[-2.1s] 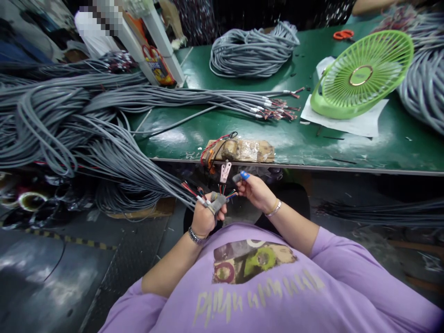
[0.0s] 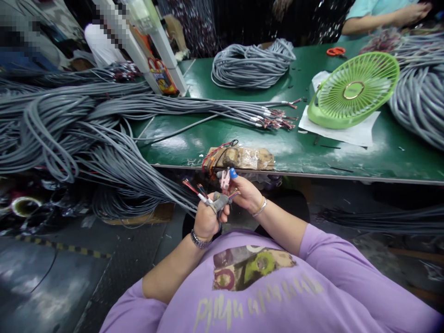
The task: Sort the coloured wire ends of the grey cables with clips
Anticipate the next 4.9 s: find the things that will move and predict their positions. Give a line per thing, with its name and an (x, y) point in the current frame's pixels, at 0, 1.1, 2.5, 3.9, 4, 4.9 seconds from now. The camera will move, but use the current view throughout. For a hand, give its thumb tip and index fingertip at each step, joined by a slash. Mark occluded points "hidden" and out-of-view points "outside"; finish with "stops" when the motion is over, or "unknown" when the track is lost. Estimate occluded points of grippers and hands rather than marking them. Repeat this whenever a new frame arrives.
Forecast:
left hand: (227, 196)/(225, 205) (225, 203)/(224, 213) (225, 196)/(224, 205) (224, 207)/(223, 214) (224, 207)/(224, 214) (223, 203)/(221, 211)
right hand: (229, 166)/(221, 176) (221, 197)/(222, 196) (231, 165)/(222, 178) (221, 204)/(226, 202) (222, 203)/(226, 201) (224, 198)/(226, 199)

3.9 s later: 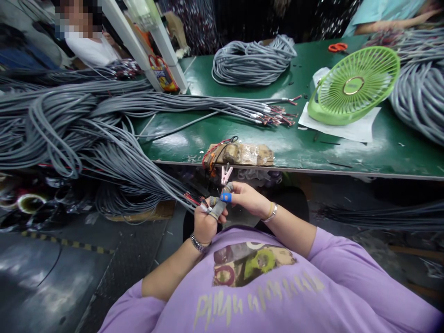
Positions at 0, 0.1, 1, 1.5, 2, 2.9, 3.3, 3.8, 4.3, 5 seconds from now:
left hand: (224, 202)/(223, 208) (224, 201)/(224, 208) (222, 198)/(221, 205) (225, 200)/(224, 207) (222, 196)/(222, 204) (222, 195)/(222, 203) (222, 195)/(221, 201) (221, 196)/(221, 202) (219, 193)/(219, 198) (220, 191)/(220, 197)
right hand: (221, 198)/(225, 197) (222, 197)/(226, 196) (224, 193)/(226, 193) (221, 193)/(225, 195) (234, 163)/(225, 178) (234, 161)/(221, 173) (228, 171)/(221, 181) (222, 192)/(226, 192) (232, 166)/(223, 178) (232, 159)/(221, 171)

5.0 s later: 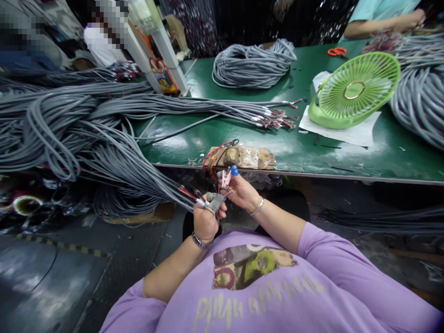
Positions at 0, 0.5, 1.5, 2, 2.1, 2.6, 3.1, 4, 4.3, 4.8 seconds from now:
left hand: (221, 196)/(221, 201) (223, 203)/(223, 209) (222, 197)/(224, 204) (223, 193)/(224, 201) (223, 193)/(224, 201) (223, 200)/(224, 208) (232, 206)/(230, 217) (226, 195)/(227, 206) (228, 195)/(228, 205) (223, 198)/(224, 209)
right hand: (232, 163)/(222, 175) (227, 194)/(227, 197) (230, 172)/(226, 186) (232, 168)/(225, 179) (232, 165)/(222, 178) (235, 172)/(225, 188) (226, 202)/(228, 201) (231, 165)/(220, 179) stops

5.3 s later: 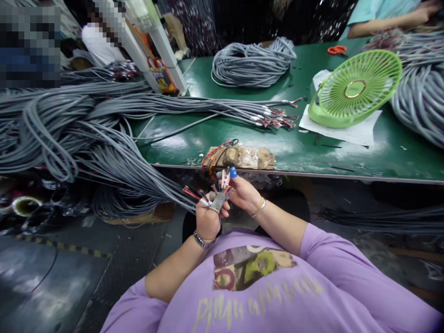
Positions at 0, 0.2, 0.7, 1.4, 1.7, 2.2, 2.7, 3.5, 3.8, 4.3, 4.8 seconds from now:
left hand: (223, 194)/(224, 202) (224, 195)/(224, 203) (219, 200)/(221, 207) (224, 195)/(223, 203) (223, 198)/(223, 207) (220, 201)/(222, 209) (223, 201)/(224, 211) (228, 201)/(230, 209) (230, 204)/(231, 214) (222, 200)/(224, 206) (219, 198)/(224, 204)
right hand: (230, 165)/(221, 179) (231, 165)/(223, 177) (228, 169)/(220, 177) (230, 164)/(222, 176) (235, 164)/(223, 176) (231, 167)/(220, 181) (225, 195)/(226, 197) (227, 197)/(231, 197) (224, 199)/(228, 199) (224, 196)/(228, 198) (237, 172)/(230, 185)

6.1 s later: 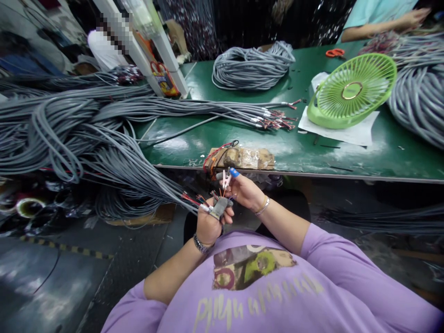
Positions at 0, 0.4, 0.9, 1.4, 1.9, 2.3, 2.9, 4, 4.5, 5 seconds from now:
right hand: (232, 166)/(222, 178) (232, 163)/(223, 179) (235, 164)/(222, 176) (233, 165)/(223, 178) (232, 164)/(222, 177) (232, 166)/(221, 176) (229, 169)/(223, 178) (227, 194)/(230, 197) (223, 199)/(229, 200) (223, 196)/(228, 197)

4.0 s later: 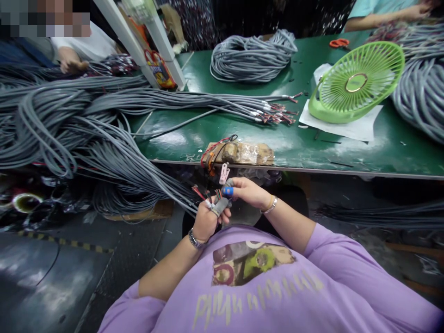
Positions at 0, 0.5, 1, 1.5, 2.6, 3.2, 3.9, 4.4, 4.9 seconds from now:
left hand: (227, 199)/(228, 210) (229, 199)/(230, 208) (221, 195)/(223, 203) (222, 191)/(226, 197) (223, 194)/(226, 199) (221, 190)/(224, 193) stops
right hand: (225, 190)/(228, 193) (221, 194)/(227, 196) (221, 192)/(226, 193) (228, 169)/(225, 180) (236, 158)/(219, 173) (232, 162)/(221, 177) (235, 159)/(221, 171) stops

